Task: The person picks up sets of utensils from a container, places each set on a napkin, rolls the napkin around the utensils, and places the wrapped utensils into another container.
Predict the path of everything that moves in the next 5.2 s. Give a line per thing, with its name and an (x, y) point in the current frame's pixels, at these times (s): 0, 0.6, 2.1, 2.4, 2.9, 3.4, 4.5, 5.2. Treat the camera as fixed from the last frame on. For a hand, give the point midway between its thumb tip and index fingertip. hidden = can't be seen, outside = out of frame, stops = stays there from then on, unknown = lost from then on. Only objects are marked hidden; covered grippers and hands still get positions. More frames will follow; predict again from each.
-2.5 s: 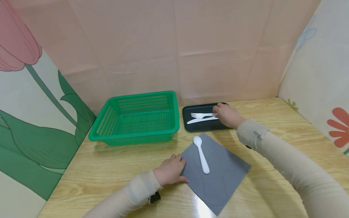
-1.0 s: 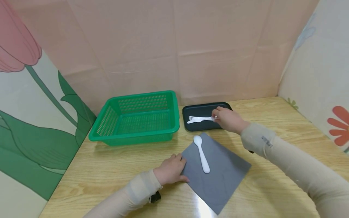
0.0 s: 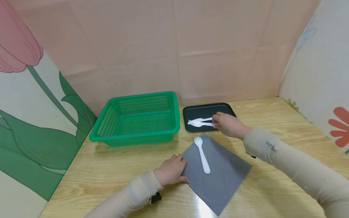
white plastic fork: (207, 124) (207, 127) (207, 134) (208, 135) (208, 138) (209, 141) (210, 147) (210, 148)
right hand: (221, 127) (222, 130) (221, 139) (220, 140) (220, 144) (219, 146) (219, 153) (217, 154)

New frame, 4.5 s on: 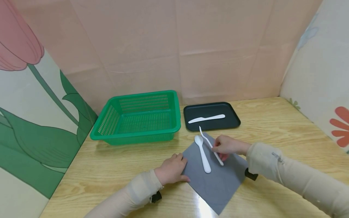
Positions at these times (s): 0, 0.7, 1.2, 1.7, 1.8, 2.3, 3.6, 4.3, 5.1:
right hand: (220, 152) (218, 153) (217, 154) (217, 155) (218, 155) (218, 155) (219, 158) (219, 160) (219, 161)

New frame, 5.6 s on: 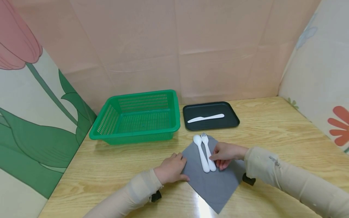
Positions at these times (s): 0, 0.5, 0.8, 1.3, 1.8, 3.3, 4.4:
right hand: (218, 161) (219, 161) (218, 157) (219, 150) (220, 141) (225, 118) (222, 117)

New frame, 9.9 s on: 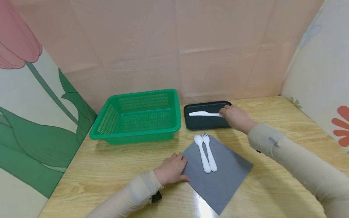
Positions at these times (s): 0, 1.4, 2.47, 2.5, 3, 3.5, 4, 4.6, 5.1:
white plastic knife: (209, 114) (213, 120) (215, 126) (215, 126) (215, 129) (216, 133) (216, 136) (217, 143) (217, 148)
right hand: (228, 116) (233, 123) (234, 133) (234, 133) (232, 139) (230, 143) (228, 148) (227, 155) (226, 158)

